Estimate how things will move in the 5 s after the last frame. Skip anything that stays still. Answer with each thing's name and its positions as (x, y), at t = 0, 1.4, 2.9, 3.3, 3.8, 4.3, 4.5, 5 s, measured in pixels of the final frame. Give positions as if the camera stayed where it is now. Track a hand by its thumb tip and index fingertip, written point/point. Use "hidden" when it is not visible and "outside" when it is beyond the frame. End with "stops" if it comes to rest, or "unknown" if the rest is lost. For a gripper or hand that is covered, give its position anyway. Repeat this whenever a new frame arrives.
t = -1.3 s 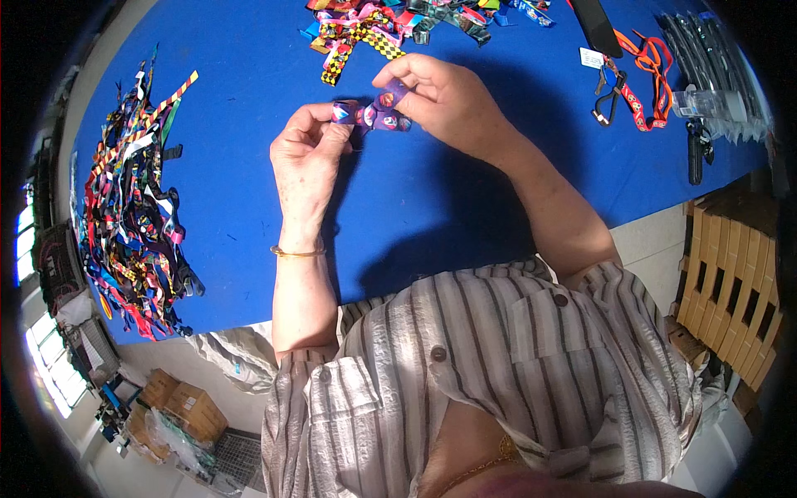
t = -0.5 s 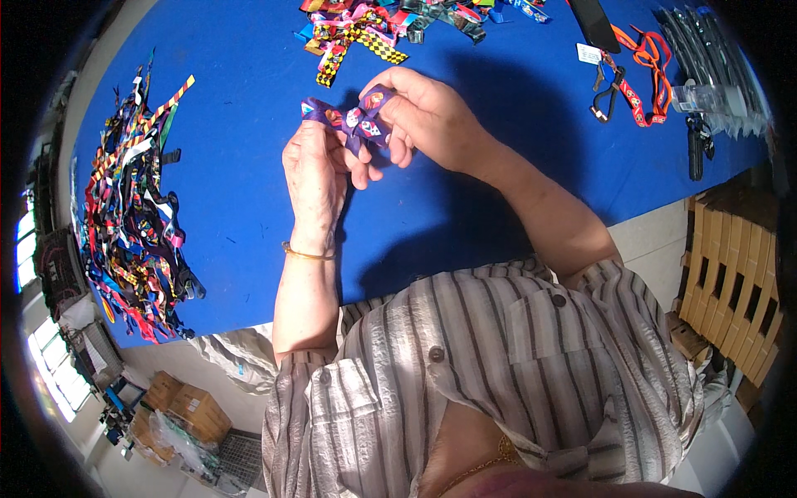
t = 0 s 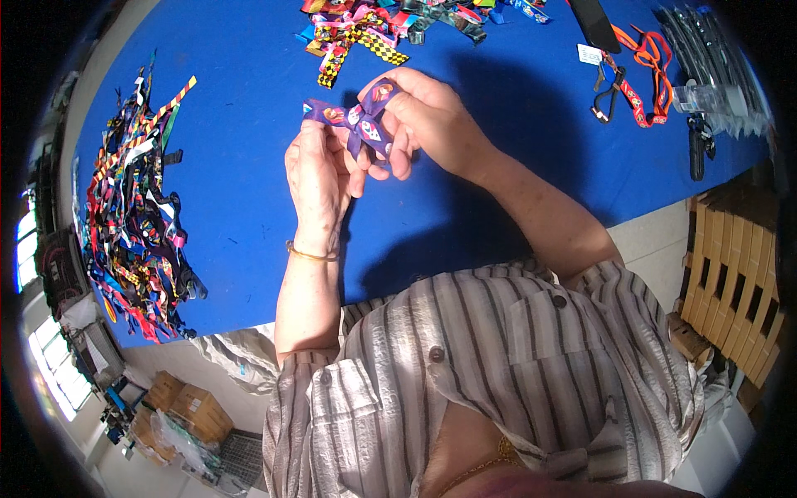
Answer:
purple patterned ribbon bow: (356, 117) (364, 112) (422, 25) (422, 26) (417, 22) (422, 20) stops
left hand: (301, 110)/(352, 123) (361, 119)/(358, 132) (417, 45)/(412, 47) (418, 50)/(413, 47) (417, 48)/(412, 45) (425, 52)/(420, 48) (422, 49)/(417, 44) (434, 52)/(435, 27)
right hand: (388, 94)/(368, 103) (392, 87)/(399, 107) (443, 20)/(448, 14) (448, 22)/(457, 16) (447, 27)/(442, 8) (451, 24)/(443, 5) (450, 19)/(443, 3) (448, 1)/outside

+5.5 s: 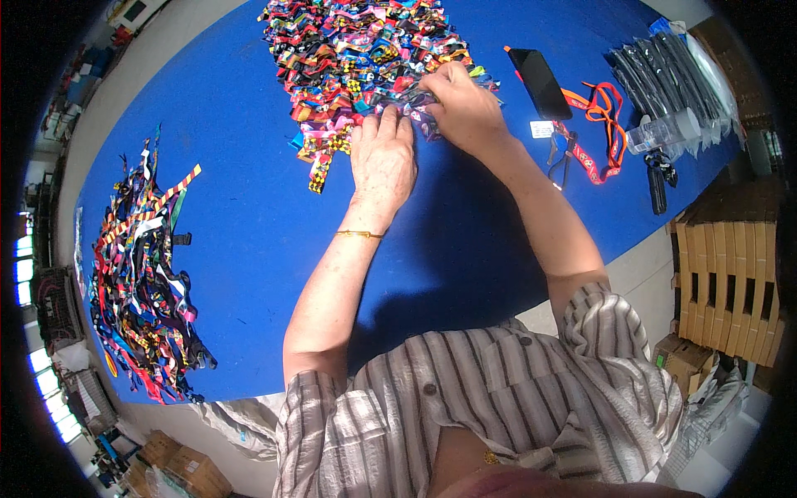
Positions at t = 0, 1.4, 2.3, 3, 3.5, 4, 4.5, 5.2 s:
purple patterned ribbon bow: (413, 117) (398, 114) stops
black floral ribbon: hidden hidden (174, 284) (254, 270) (312, 272) (324, 276) (334, 271) (338, 234)
left hand: (403, 138)/(404, 117) (256, 255)/(248, 239) (193, 279)/(184, 276) (263, 280)/(258, 273) (342, 276)/(339, 262) (347, 283)/(345, 271) (325, 280)/(323, 277) (261, 280)/(265, 288)
right hand: (436, 104)/(428, 87) (376, 258)/(381, 251) (340, 326)/(335, 322) (336, 307)/(319, 299) (347, 273)/(337, 259) (352, 283)/(339, 269) (361, 252)/(368, 243) (427, 184)/(435, 185)

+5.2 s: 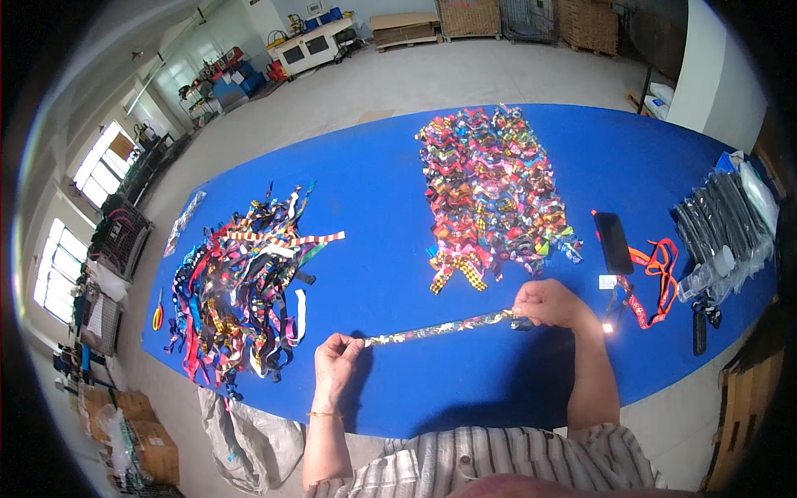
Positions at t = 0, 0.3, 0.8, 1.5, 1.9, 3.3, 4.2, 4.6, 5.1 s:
black floral ribbon: (438, 329) (448, 341) (460, 342) (460, 349) (454, 349) (445, 348) (474, 329) (477, 324) (473, 330)
left hand: (358, 340)/(358, 347) (352, 342)/(351, 348) (347, 332)/(342, 332) (343, 347)/(335, 343) (424, 356)/(421, 347) (389, 363)/(390, 354) (452, 321)/(456, 321) (456, 312)/(460, 305) (459, 321)/(460, 316)
right hand: (515, 310)/(519, 312) (540, 332)/(544, 333) (563, 335)/(567, 331) (576, 330)/(583, 324) (495, 342)/(498, 337) (438, 353)/(443, 347) (469, 320)/(457, 317) (472, 308)/(460, 295) (466, 315)/(457, 302)

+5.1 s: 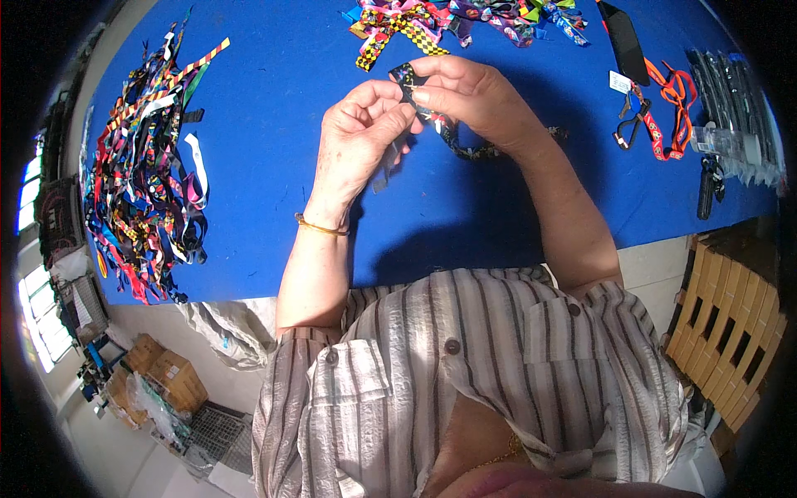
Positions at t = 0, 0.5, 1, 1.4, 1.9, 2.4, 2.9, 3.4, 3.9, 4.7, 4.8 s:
black floral ribbon: (433, 117) (417, 116) (426, 125) (392, 103) (373, 97) (361, 102) (405, 106) (412, 107) (412, 108) (408, 104) (402, 102)
left hand: (409, 105)/(409, 98) (398, 94)/(403, 101) (416, 110)/(420, 115) (373, 88)/(380, 93) (343, 83)/(364, 80) (338, 92)/(361, 86) (394, 106)/(410, 104) (400, 104)/(415, 95) (406, 104)/(413, 106) (392, 98)/(398, 96) (384, 94)/(391, 89)
right hand: (420, 96)/(402, 78) (419, 100)/(407, 80) (415, 95)/(416, 94) (406, 123)/(403, 116) (414, 113)/(412, 98) (422, 91)/(431, 86) (418, 85)/(413, 86) (419, 82)/(405, 87) (418, 80)/(407, 85) (416, 80)/(408, 71) (417, 86)/(413, 76)

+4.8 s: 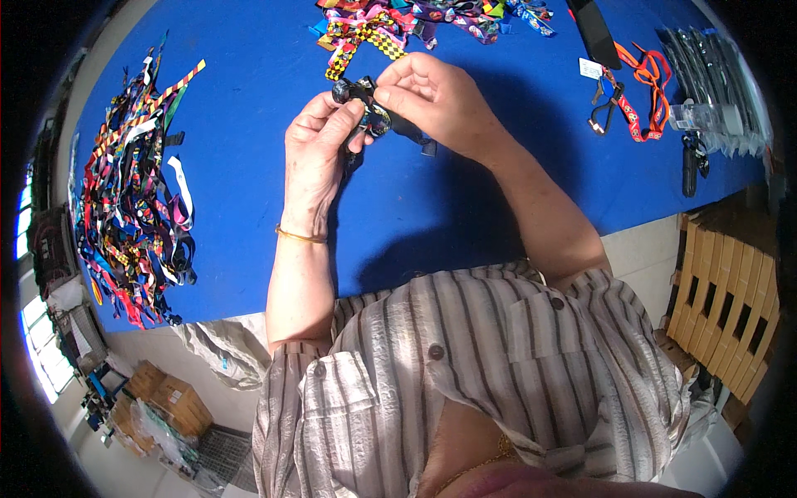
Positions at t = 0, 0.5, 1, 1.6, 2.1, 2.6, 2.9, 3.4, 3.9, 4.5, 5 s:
black floral ribbon: (372, 110) (364, 98) (351, 98) (361, 108) (361, 111) (361, 109) (361, 111) (357, 115) (366, 110) (368, 98) (377, 121)
left hand: (354, 103)/(361, 98) (332, 94)/(341, 86) (307, 95)/(323, 86) (333, 96)/(353, 93) (333, 97)/(351, 97) (340, 97)/(354, 91) (339, 95)/(355, 90) (321, 93)/(342, 90) (344, 94)/(352, 91) (350, 102)/(345, 98) (384, 116)/(383, 108)
right hand: (385, 92)/(382, 83) (405, 64)/(405, 69) (393, 76)/(390, 86) (390, 81)/(382, 89) (393, 80)/(386, 86) (387, 85)/(373, 97) (383, 94)/(377, 96) (393, 80)/(387, 90) (395, 84)/(392, 85) (389, 92)/(390, 74) (392, 113)/(392, 92)

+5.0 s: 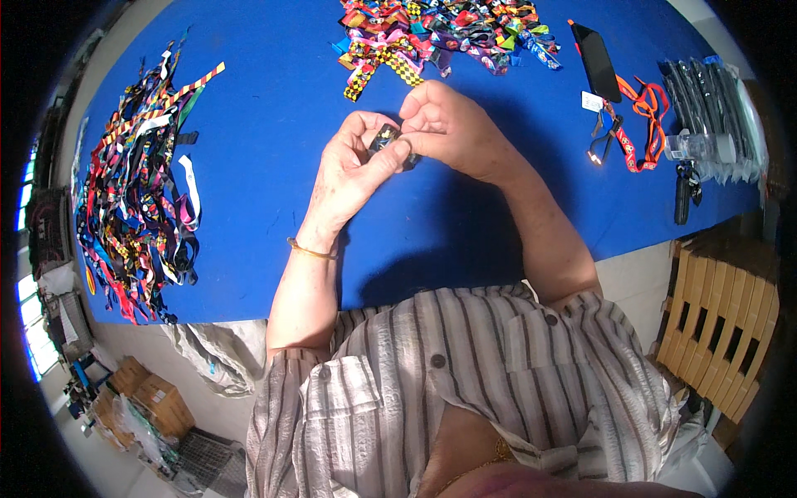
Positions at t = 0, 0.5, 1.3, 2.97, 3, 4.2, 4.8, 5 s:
black floral ribbon: (391, 142) (403, 154) (373, 140) (392, 144) (393, 144) (400, 107) (385, 117) (382, 117)
left hand: (398, 138)/(397, 130) (406, 146)/(400, 142) (375, 126)/(369, 127) (382, 146)/(384, 153) (383, 147)/(385, 155) (373, 125)/(385, 111) (365, 120)/(367, 107) (364, 120)/(365, 120)
right hand: (405, 135)/(407, 115) (401, 129)/(402, 138) (393, 138)/(396, 127) (402, 123)/(390, 134) (400, 125)/(389, 136) (415, 97)/(423, 90) (411, 103)/(414, 98) (407, 101)/(411, 96)

